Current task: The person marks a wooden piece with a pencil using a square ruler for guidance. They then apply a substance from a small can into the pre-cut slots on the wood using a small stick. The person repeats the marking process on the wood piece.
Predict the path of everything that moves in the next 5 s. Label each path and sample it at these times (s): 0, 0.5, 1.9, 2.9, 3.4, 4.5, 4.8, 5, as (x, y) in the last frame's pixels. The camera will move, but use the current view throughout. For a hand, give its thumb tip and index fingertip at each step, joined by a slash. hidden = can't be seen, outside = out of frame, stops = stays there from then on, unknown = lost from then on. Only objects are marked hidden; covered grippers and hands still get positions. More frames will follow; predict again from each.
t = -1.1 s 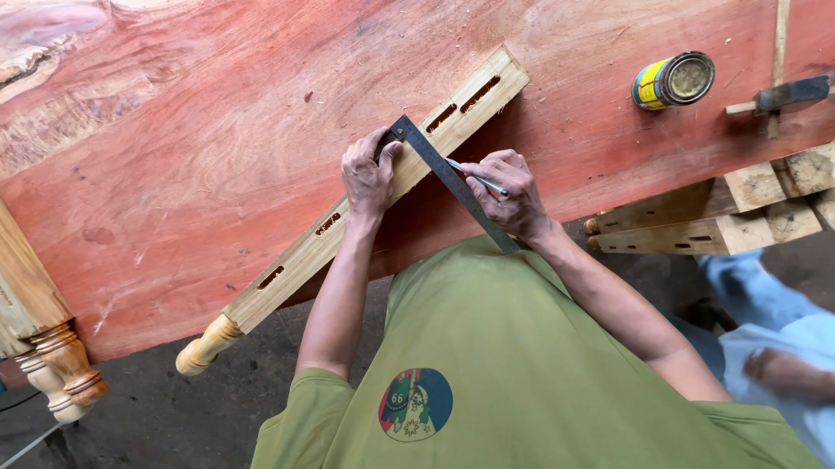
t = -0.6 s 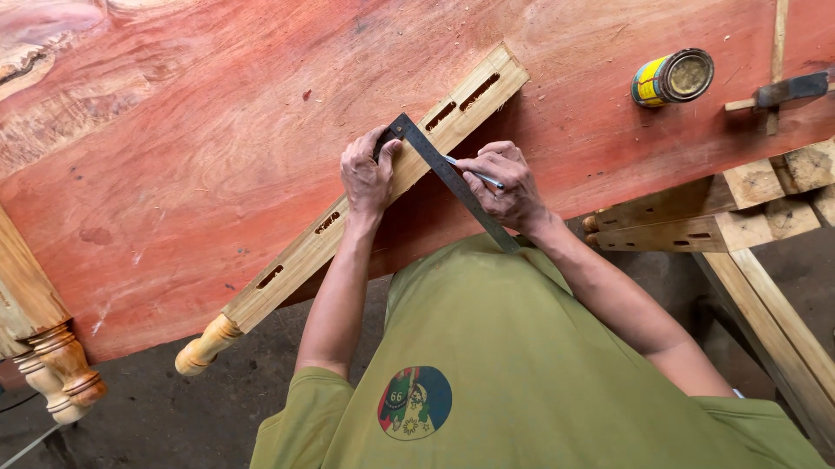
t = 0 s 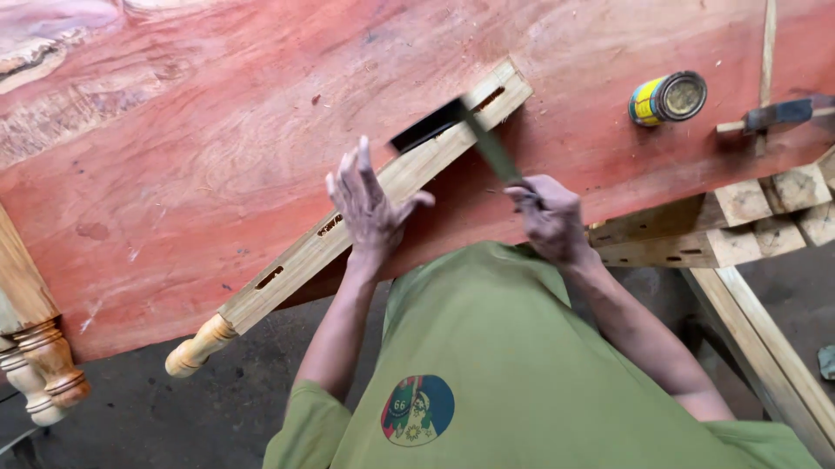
wooden table leg with slots: (372, 203) (374, 214) (371, 153) (371, 145) (372, 144) (370, 147) (368, 154) (367, 164)
metal try square: (480, 134) (501, 141) (435, 152) (433, 143) (432, 143) (434, 145) (436, 150) (438, 154)
silver pencil: (527, 198) hidden (525, 186) (466, 159) (466, 158) (469, 160) (492, 189) (512, 185)
left hand: (436, 203)/(365, 140) (409, 207)/(390, 174) (402, 136)/(393, 120) (403, 130)/(395, 117) (403, 129)/(396, 116) (404, 130)/(396, 117) stops
right hand: (508, 188)/(509, 195) (524, 186)/(515, 206) (513, 151)/(504, 155) (447, 132)/(442, 123) (446, 132)/(441, 124) (446, 128)/(440, 124) (470, 162)/(465, 163) (470, 167)/(460, 160)

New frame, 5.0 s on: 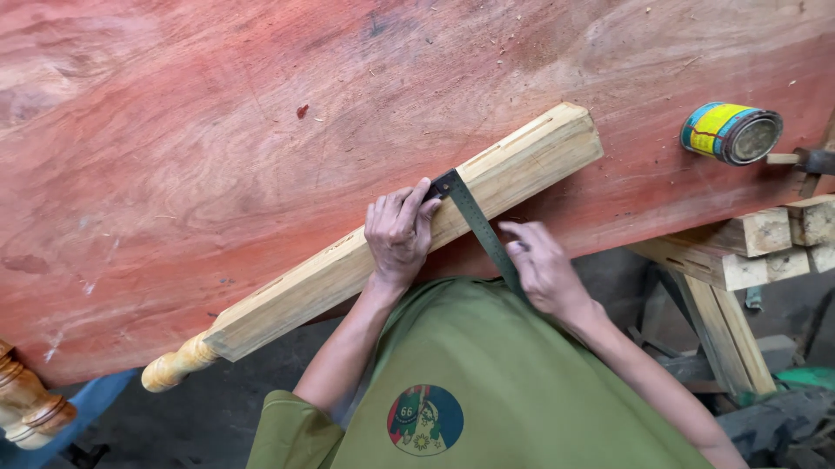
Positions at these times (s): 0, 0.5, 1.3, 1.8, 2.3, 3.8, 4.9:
wooden table leg with slots: (391, 237) (386, 263) (412, 272) (384, 180) (398, 194) (368, 169) (367, 157)
metal try square: (472, 212) (668, 146) (643, 146) stops
silver pencil: (556, 250) (605, 231) (671, 205) (671, 205) (671, 205) (671, 205) hidden
wooden marking gauge with long stick: (826, 141) (826, 141) (826, 141) outside outside outside outside
left hand: (440, 201)/(426, 181) (417, 286)/(389, 219) (450, 258)/(396, 249) (412, 168)/(346, 192) (418, 161)/(347, 163) (396, 170)/(330, 165) (397, 159)/(330, 159)
right hand: (515, 241)/(501, 224) (651, 225)/(678, 194) (784, 227)/outside (810, 198)/(787, 170) (813, 124)/(816, 90) outside outside

